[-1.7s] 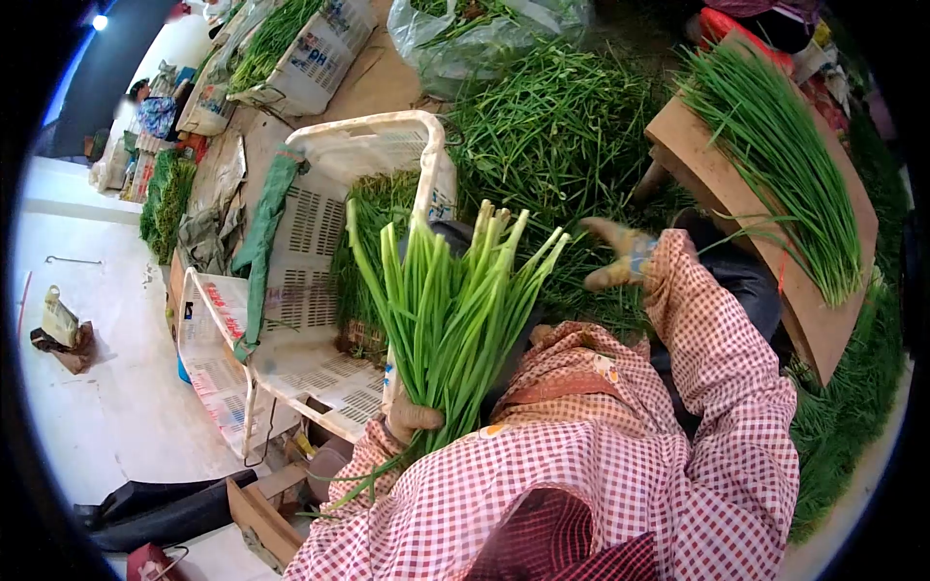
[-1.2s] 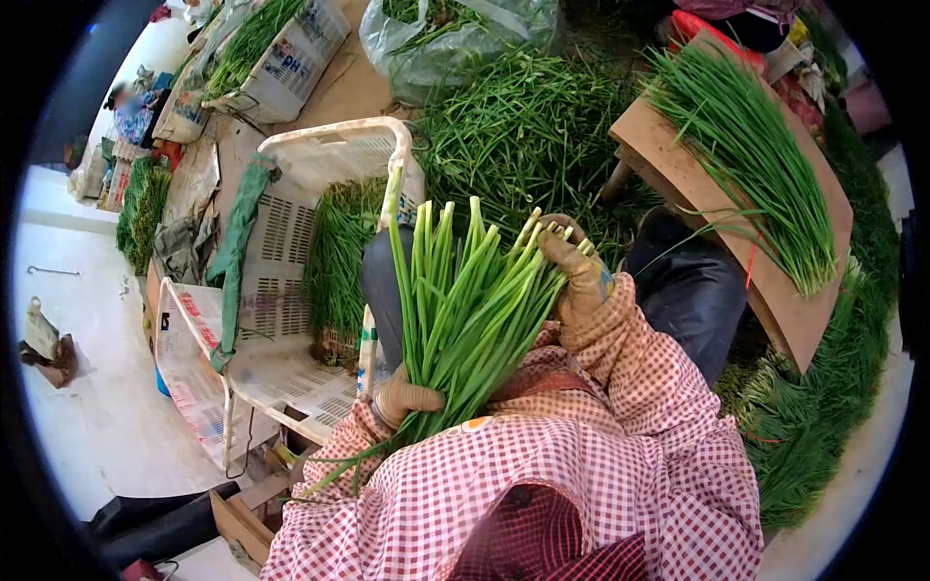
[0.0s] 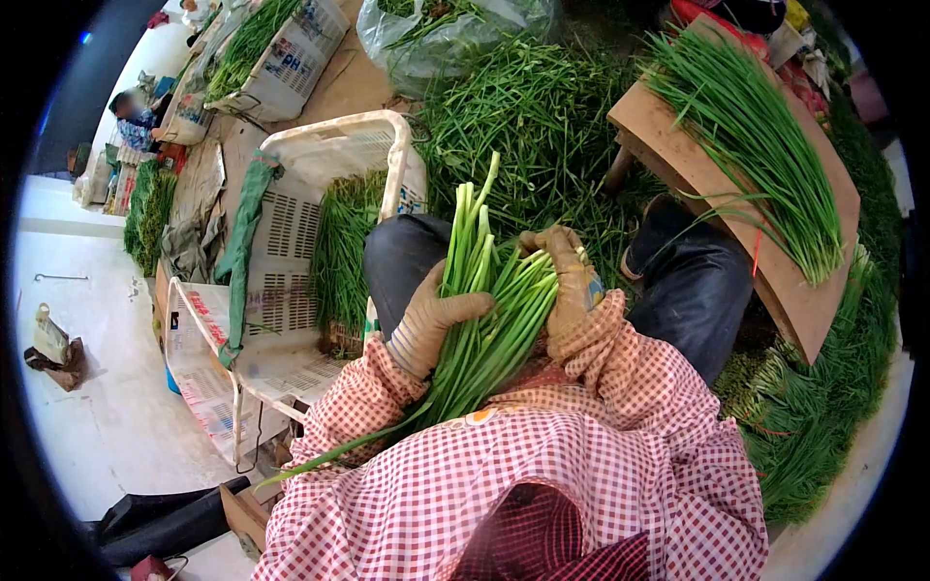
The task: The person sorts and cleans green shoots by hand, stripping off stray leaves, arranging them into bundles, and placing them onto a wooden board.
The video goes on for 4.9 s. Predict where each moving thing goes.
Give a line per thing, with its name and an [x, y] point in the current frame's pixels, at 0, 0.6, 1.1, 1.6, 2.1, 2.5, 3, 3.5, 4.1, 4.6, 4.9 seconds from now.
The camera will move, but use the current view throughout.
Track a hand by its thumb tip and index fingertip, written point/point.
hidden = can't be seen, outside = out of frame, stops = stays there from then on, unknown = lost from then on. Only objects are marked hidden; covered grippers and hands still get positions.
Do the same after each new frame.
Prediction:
bunch of green shoots: [482, 327] [467, 326] [466, 328] [483, 293] [364, 324] [400, 314] [431, 316] [441, 330] [463, 316] [473, 315] [487, 311]
left hand: [488, 300]/[482, 259] [453, 285]/[461, 247] [445, 275]/[453, 244] [375, 351]/[396, 290] [375, 351]/[381, 289] [409, 350]/[416, 297] [465, 340]/[450, 274] [444, 317]/[461, 287] [471, 320]/[482, 288] [453, 299]/[460, 271] [469, 308]/[481, 279]
right hand: [555, 229]/[540, 232] [561, 221]/[544, 231] [554, 238]/[526, 234] [743, 92]/[717, 90] [497, 240]/[502, 229] [557, 197]/[540, 200] [470, 291]/[489, 276] [473, 281]/[492, 269] [482, 271]/[496, 254] [505, 250]/[509, 242] [495, 254]/[489, 231]

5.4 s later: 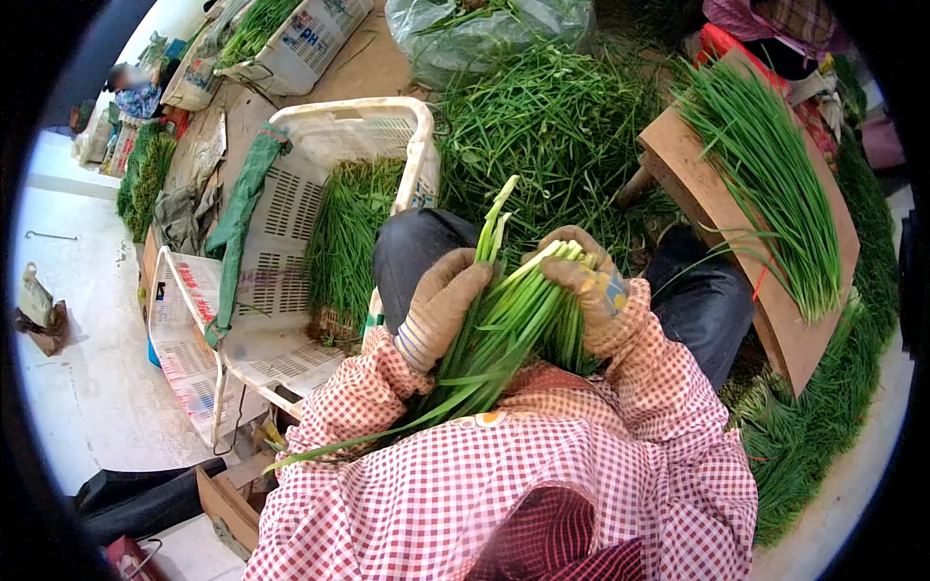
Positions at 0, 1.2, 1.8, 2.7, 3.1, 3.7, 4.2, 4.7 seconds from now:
bunch of green shoots: [509, 322] [510, 325] [512, 325] [559, 335] [732, 93] [573, 108] [528, 176] [506, 194]
left hand: [486, 269]/[495, 265] [514, 275]/[520, 259] [508, 282]/[510, 269] [554, 312]/[561, 291] [538, 281]/[542, 267] [647, 340]/[667, 329] [531, 172]/[624, 178] [499, 224]/[579, 219]
right hand: [547, 260]/[543, 244] [526, 265]/[533, 249] [534, 262]/[531, 247] [621, 265]/[620, 246] unknown

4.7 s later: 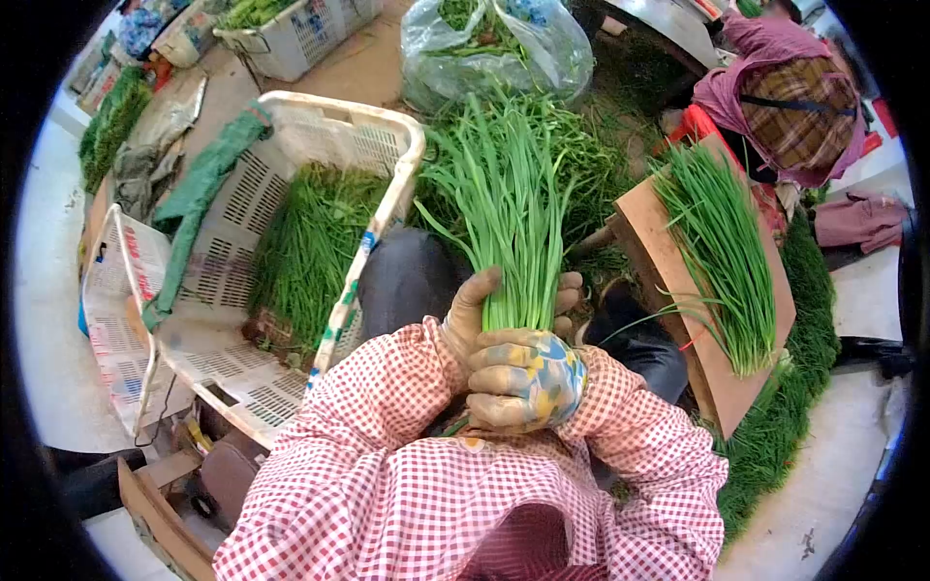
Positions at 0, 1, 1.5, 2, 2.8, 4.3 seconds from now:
bunch of green shoots: [516, 240] [840, 361] [813, 373] [744, 294] [623, 262] [576, 273]
left hand: [503, 265]/[569, 272] [784, 423]/[812, 355] [781, 412]/[798, 369] [760, 269]/[765, 257] [611, 252]/[638, 180] [574, 250]/[600, 227]
right hand: [488, 434]/[486, 426] [841, 402]/[848, 331] [808, 373]/[813, 359] [768, 402]/[783, 377] [686, 385]/[702, 313] [628, 298]/[621, 293]

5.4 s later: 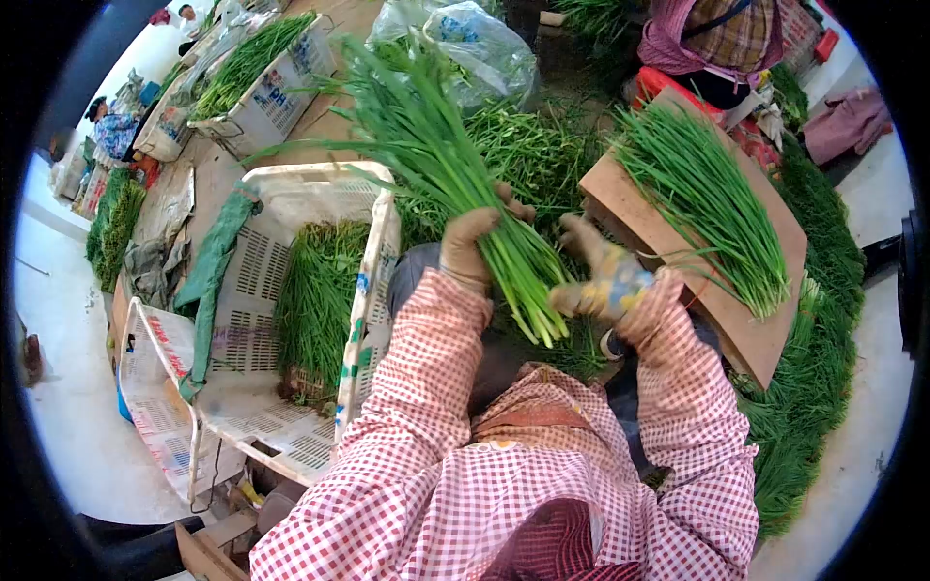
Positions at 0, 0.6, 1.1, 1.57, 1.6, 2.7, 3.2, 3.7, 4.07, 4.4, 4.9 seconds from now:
bunch of green shoots: [462, 189] [513, 132] [569, 269] [620, 169] [607, 153] [636, 400] [642, 404] [628, 390] [630, 389] [632, 390] [664, 370]
left hand: [488, 214]/[488, 178] [547, 201]/[567, 176] [642, 337]/[674, 314] [487, 324]/[501, 305] [490, 330]/[506, 309] [525, 367]/[531, 357] [610, 322]/[621, 302] [575, 295]/[604, 259] [522, 251]/[529, 238] [560, 355]/[565, 335] [506, 259]/[511, 239]
right hand: [548, 307]/[572, 220] [584, 238]/[596, 169] [669, 274]/[644, 254] [751, 175]/[692, 134] [749, 161]/[689, 119] [729, 444]/[734, 426] [724, 456]/[730, 427] [718, 459]/[727, 418] [717, 465]/[728, 421] [716, 454]/[733, 414] [764, 433]/[758, 358]

